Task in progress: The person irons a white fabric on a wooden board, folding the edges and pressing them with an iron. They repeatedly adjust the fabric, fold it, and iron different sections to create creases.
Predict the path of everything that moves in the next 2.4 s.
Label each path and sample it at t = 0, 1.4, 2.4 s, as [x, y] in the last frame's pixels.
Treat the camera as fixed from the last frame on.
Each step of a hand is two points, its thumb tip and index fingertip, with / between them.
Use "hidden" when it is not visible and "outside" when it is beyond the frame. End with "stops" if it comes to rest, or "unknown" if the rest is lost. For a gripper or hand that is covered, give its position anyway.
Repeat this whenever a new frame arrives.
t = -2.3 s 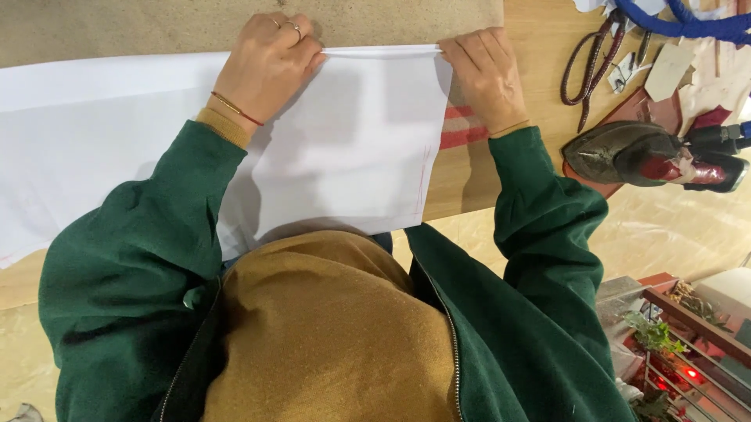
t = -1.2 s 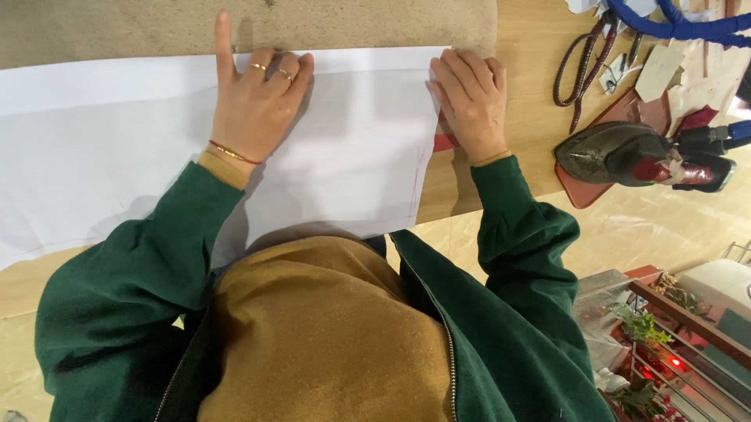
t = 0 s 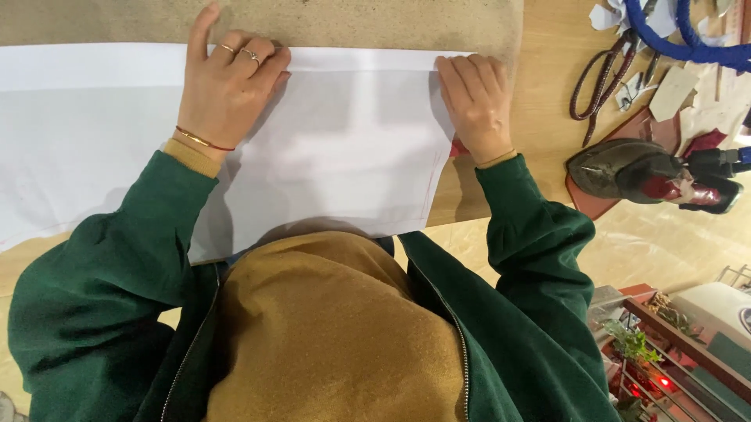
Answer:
white fabric piece: [170, 129] [128, 147] [206, 142]
left hand: [276, 48]/[276, 59] [221, 38]/[230, 44] [338, 118]/[318, 54]
right hand: [446, 66]/[441, 61] [437, 96]/[446, 64] [431, 103]/[459, 59]

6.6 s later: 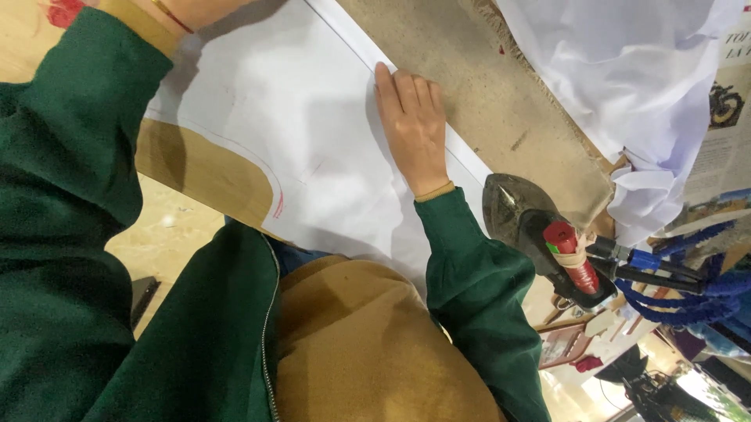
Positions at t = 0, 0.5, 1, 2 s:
right hand: [384, 76]/[380, 67] [379, 69]/[369, 56] [347, 78]/[360, 38] [525, 235]/[560, 203]

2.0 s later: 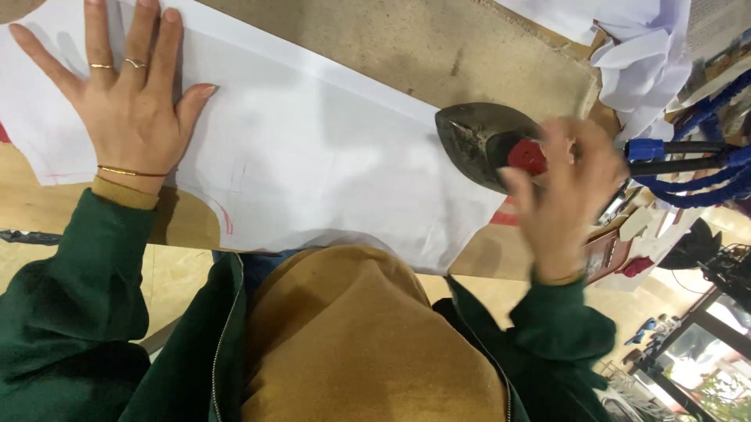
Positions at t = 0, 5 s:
left hand: [221, 90]/[178, 6] [84, 62]/[73, 89]
right hand: [492, 175]/[526, 124] [480, 189]/[513, 141]

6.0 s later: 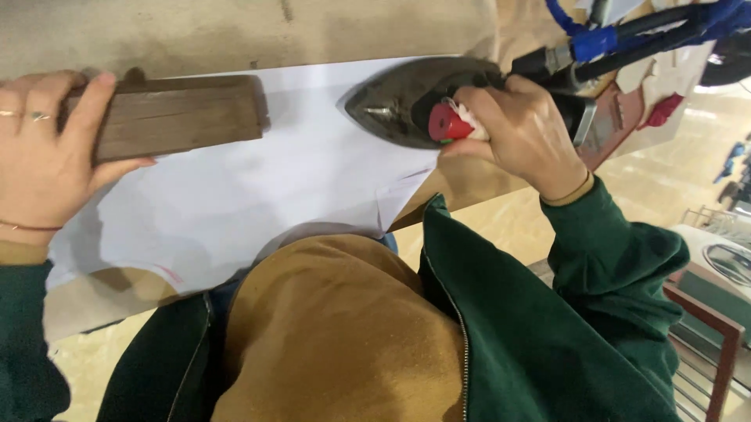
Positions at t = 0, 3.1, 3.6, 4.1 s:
steam iron with red handle: [440, 105] hidden [599, 127] [608, 130]
wooden clapper block: [123, 121] hidden hidden [132, 95]

